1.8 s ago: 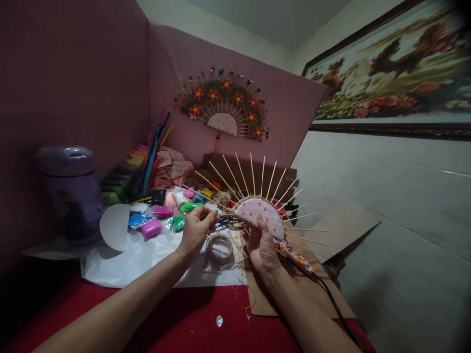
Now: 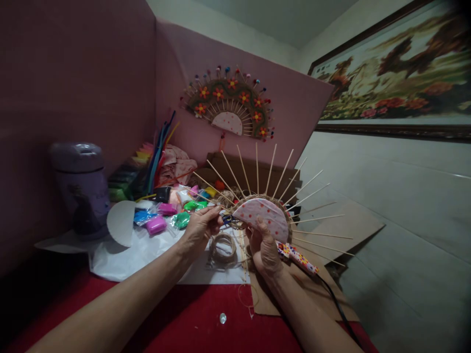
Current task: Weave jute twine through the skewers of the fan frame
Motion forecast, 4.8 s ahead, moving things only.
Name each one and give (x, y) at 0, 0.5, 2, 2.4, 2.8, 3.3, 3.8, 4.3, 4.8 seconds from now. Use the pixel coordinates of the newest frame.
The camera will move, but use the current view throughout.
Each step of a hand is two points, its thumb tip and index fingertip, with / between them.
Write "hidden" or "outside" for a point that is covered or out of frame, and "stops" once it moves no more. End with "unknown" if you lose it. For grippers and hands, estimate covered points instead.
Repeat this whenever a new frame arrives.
left hand: (224, 208)/(223, 210) (222, 207)/(223, 211) (224, 210)/(222, 211) (221, 207)/(219, 212) (221, 209)/(220, 211) (223, 210)/(221, 211) (222, 211)/(219, 216) (221, 210)/(219, 213) (217, 201)/(215, 203)

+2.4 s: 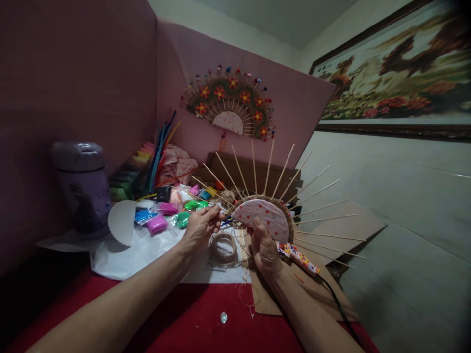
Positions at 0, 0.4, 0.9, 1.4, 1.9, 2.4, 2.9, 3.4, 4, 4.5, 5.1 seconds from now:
pink dotted fan frame with skewers: (263, 211) (262, 211) (263, 211) (262, 211) (264, 211) (263, 212) (264, 212) (272, 210) (268, 211) (275, 210) (286, 208)
jute twine strand: (224, 209) (226, 210) (225, 211) (224, 211) (224, 211) (221, 206) (217, 205) (203, 195) (220, 199) (206, 209) (227, 211)
left hand: (222, 206)/(219, 212) (221, 209)/(221, 211) (224, 210)/(222, 210) (223, 210)/(219, 216) (222, 209)/(220, 212) (217, 200)/(215, 203) (208, 197)/(207, 198) (174, 181)/(172, 186) (210, 193)/(204, 192) (170, 182)/(163, 190) (206, 202)/(201, 206)
right hand: (256, 219)/(255, 215) (257, 218)/(255, 215) (259, 218)/(256, 215) (258, 217)/(256, 216) (260, 216)/(257, 214) (260, 217)/(256, 215) (260, 219)/(258, 216) (270, 216)/(269, 214) (264, 218)/(267, 218) (272, 216)/(273, 218) (283, 213)/(281, 213)

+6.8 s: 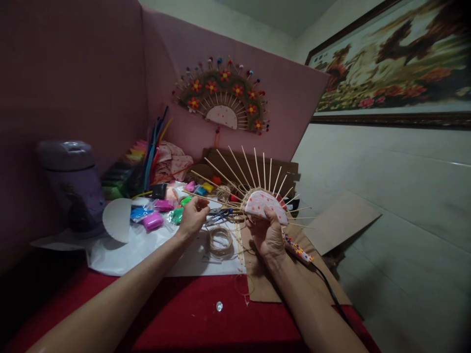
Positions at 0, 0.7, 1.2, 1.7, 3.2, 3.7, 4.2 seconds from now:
pink dotted fan frame with skewers: (265, 203) (274, 201) (269, 204) (263, 208) (216, 236) (209, 232) (197, 235)
left hand: (212, 207)/(209, 204) (205, 201)/(201, 207) (216, 204)/(213, 214) (223, 214)/(224, 217) (236, 207)/(228, 211) (232, 206)/(223, 211) (225, 208)/(218, 210)
right hand: (264, 208)/(261, 206) (274, 206)/(271, 205) (263, 209)/(261, 210) (252, 219)/(254, 224) unknown

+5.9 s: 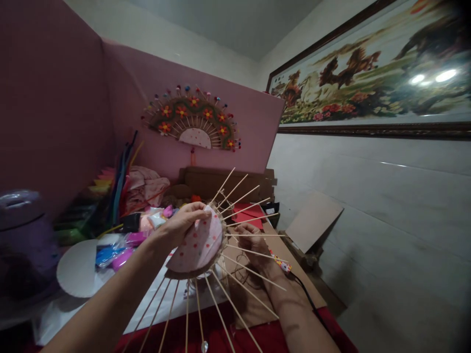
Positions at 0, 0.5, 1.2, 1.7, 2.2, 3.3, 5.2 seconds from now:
pink dotted fan frame with skewers: (202, 245) (199, 248) (194, 251) (193, 250) (193, 249) (191, 248) (213, 212)
left hand: (213, 215)/(209, 214) (216, 219)/(215, 214) (217, 212)/(220, 205) (214, 211)/(221, 200) (213, 212)/(222, 199) (209, 209)/(217, 195) (191, 202)/(189, 191)
right hand: (243, 223)/(238, 218) (252, 225)/(247, 220) (240, 227)/(243, 237) (243, 230)/(247, 235) (245, 226)/(249, 232) (248, 227)/(251, 232) (205, 255)/(207, 238)

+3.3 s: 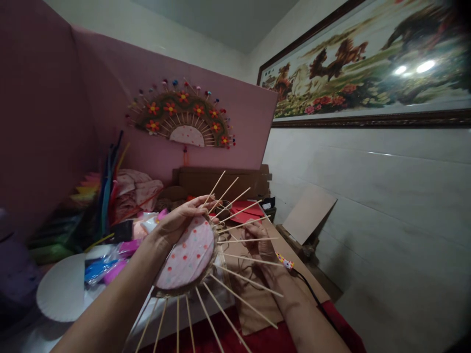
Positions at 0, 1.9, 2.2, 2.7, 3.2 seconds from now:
pink dotted fan frame with skewers: (190, 256) (210, 214) (241, 221) (256, 219) (256, 219)
jute twine strand: (231, 228) hidden (216, 225) (221, 194) (224, 193)
left hand: (207, 212)/(215, 196) (186, 205)/(184, 193) (210, 211)/(200, 203) (211, 204)/(210, 199) (213, 204)/(212, 199)
right hand: (248, 227)/(251, 233) (205, 261)/(206, 242) (242, 224)/(235, 219) (259, 221)/(250, 218) (257, 220)/(249, 218)

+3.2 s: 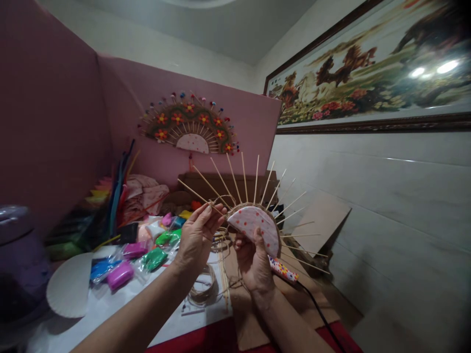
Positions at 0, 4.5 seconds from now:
pink dotted fan frame with skewers: (255, 226) (201, 286)
jute twine strand: (223, 198) (236, 240)
left hand: (212, 209)/(211, 203) (229, 232)/(237, 218)
right hand: (256, 226)/(249, 224) (241, 230)/(236, 233)

